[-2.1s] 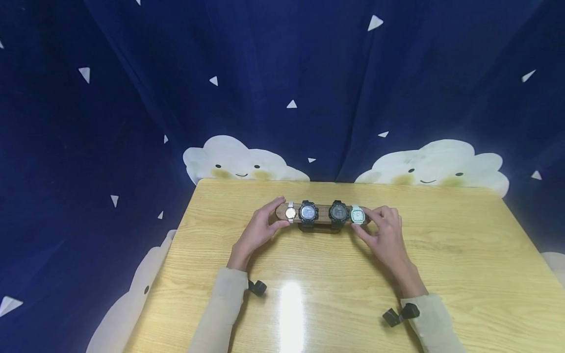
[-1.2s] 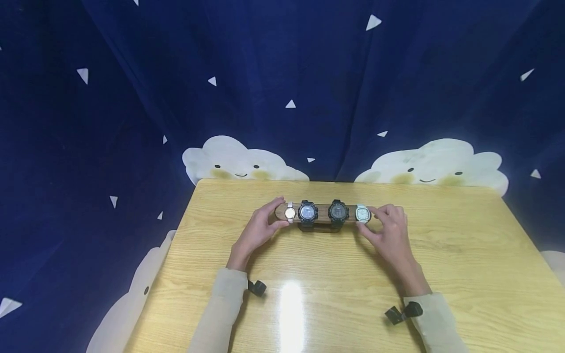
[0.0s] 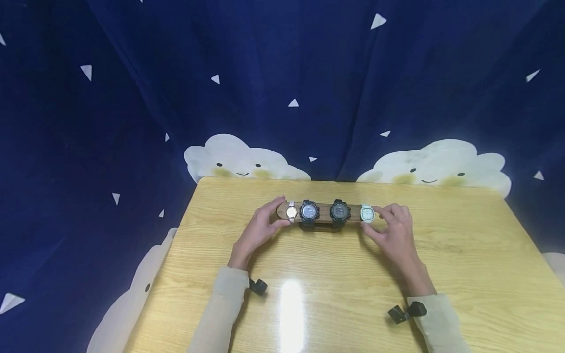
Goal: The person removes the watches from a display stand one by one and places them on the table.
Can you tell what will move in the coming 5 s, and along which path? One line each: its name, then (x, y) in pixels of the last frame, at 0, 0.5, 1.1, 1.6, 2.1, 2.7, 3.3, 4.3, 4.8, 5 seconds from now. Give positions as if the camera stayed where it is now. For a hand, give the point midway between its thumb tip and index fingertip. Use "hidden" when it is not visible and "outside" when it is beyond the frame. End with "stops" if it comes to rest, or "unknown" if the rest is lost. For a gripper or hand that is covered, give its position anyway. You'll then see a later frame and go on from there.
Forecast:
mint green digital watch: (367, 214) (369, 213) (373, 212) (377, 211) (378, 211) (382, 211) (391, 211) (403, 212) (408, 210) (409, 211)
right hand: (370, 217) (371, 217) (376, 215) (380, 215) (382, 215) (385, 214) (393, 214) (404, 214) (411, 213) (412, 213)

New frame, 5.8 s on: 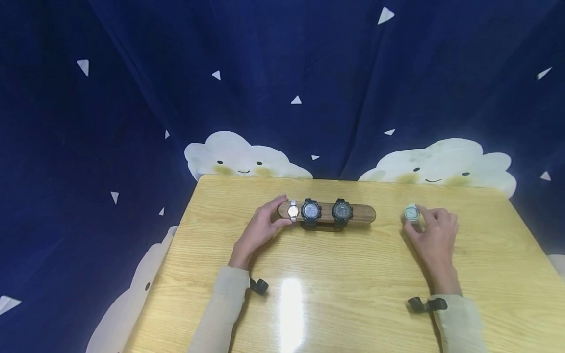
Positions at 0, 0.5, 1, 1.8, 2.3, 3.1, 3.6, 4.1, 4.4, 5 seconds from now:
right hand: (414, 214) (409, 216) (406, 218) (406, 223) (404, 219) (392, 215) (382, 215) (370, 217) (364, 218) (353, 217)

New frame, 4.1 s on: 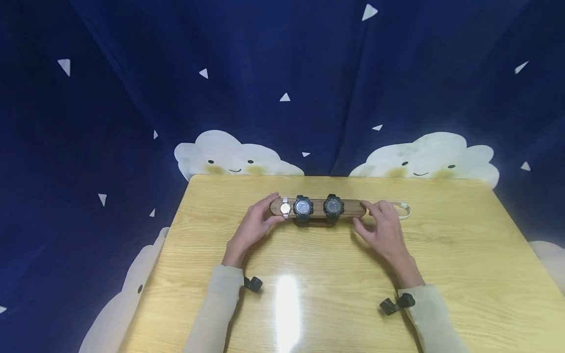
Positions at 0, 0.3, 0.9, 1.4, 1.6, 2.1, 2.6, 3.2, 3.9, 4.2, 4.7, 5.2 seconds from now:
right hand: (361, 211) (355, 213) (344, 212) (340, 211) (338, 210) (337, 210) (336, 210) (335, 209) (338, 208) (339, 209) (343, 210) (345, 210)

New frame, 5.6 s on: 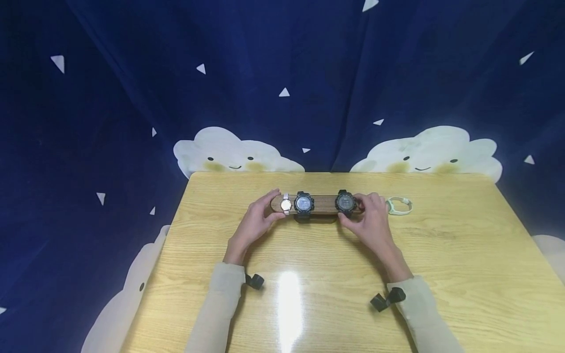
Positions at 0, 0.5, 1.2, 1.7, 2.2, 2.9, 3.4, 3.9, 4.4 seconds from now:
black sports watch with dark face: (345, 202) (348, 201) (351, 201) (353, 200) (356, 200) (359, 201) (362, 200) (365, 199) (370, 198)
right hand: (349, 206) (352, 206) (355, 205) (356, 205) (359, 205) (363, 205) (365, 204) (368, 203) (375, 202)

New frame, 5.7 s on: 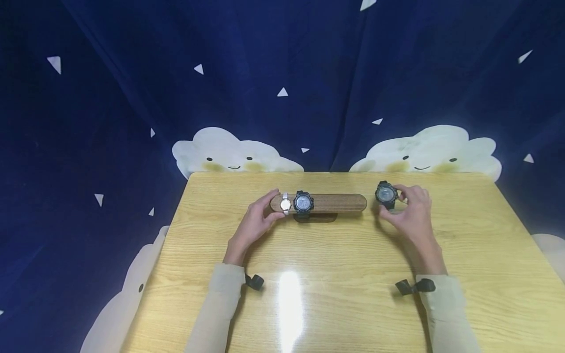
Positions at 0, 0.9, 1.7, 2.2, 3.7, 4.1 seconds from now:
black sports watch with dark face: (386, 194) (398, 193) (406, 194) (411, 194) (423, 198) (426, 200)
right hand: (390, 197) (400, 196) (408, 197) (413, 198) (425, 202) (429, 204)

